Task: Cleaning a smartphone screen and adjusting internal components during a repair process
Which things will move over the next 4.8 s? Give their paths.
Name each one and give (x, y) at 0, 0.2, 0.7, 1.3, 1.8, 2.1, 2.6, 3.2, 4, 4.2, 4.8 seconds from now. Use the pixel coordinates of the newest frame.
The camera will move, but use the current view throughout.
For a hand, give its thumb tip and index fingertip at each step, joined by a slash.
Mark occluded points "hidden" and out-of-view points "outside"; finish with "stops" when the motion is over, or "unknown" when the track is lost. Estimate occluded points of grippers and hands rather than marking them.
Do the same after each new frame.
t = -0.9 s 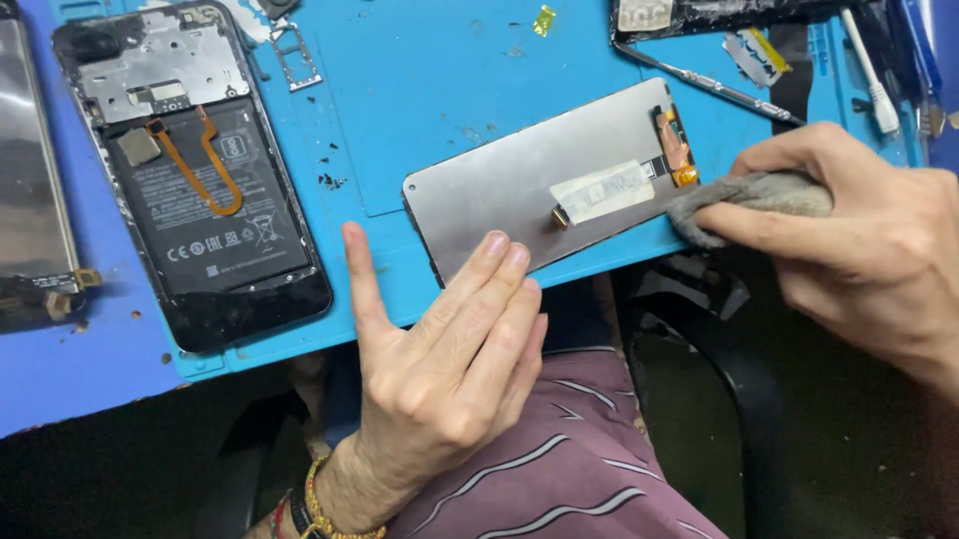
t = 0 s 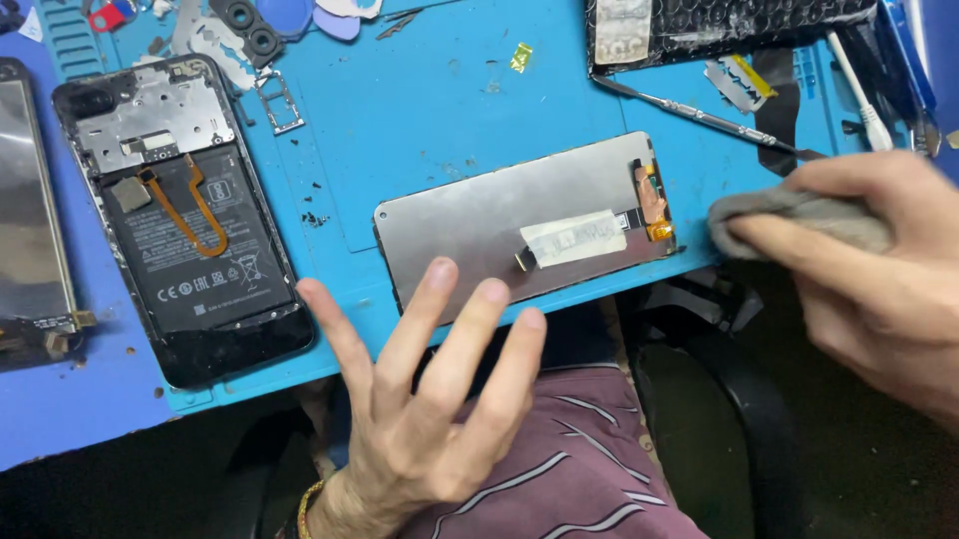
gray cleaning cloth: (794, 217) (694, 214) (664, 200) (673, 199) (644, 201) (623, 154) (636, 147) (673, 137) stops
silver-backed phone display panel: (524, 228) (513, 230) (513, 230) (507, 236) (501, 237) (504, 235) (485, 239) (483, 235) (480, 236) (480, 234) (488, 238)
left hand: (534, 326)/(546, 316) (597, 289)/(607, 260) (580, 271)/(592, 239) (571, 256)/(586, 242) (562, 263)/(577, 245) (563, 271)/(576, 242) (556, 272)/(563, 278) (562, 269)/(563, 276) (555, 262)/(557, 270) (559, 260)/(558, 271) (561, 270)/(562, 280)
right hand: (800, 249)/(733, 220) (720, 220)/(662, 213) (679, 207)/(622, 211) (710, 209)/(638, 201) (699, 211)/(622, 210) (670, 168)/(593, 167) (659, 150)/(610, 150) (637, 167)/(668, 110) (625, 168)/(681, 138) (625, 180)/(666, 150) (652, 169)/(653, 134)

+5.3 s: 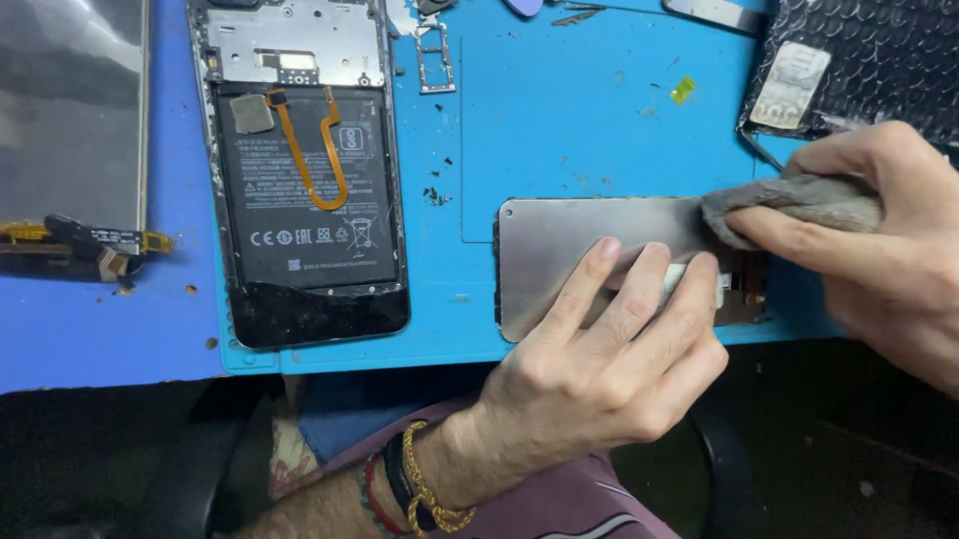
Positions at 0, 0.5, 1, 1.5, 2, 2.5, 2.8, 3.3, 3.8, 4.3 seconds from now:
gray cleaning cloth: (788, 202) (708, 203) (687, 199) (755, 199) (747, 198) (752, 199) (737, 206) (881, 193) outside (930, 227)
silver-backed phone display panel: (632, 268) (630, 272) (634, 276) (640, 279) (640, 272) (643, 277) (644, 276) (642, 274) (665, 273) (677, 275)
left hand: (715, 318)/(690, 325) (708, 326)/(689, 326) (711, 333)/(695, 327) (717, 334)/(694, 336) (719, 329)/(702, 326) (728, 317)/(707, 329) (730, 324)/(712, 323) (723, 304)/(708, 327) (765, 365)/(739, 305) (760, 349)/(740, 315)
right hand: (754, 245)/(769, 182) (727, 224)/(683, 203) (725, 217)/(667, 202) (784, 218)/(699, 202) (775, 218)/(700, 203) (822, 223)/(729, 206) (798, 225)/(703, 212) (880, 234)/(833, 191) outside/(937, 249) (891, 233)/(875, 210)

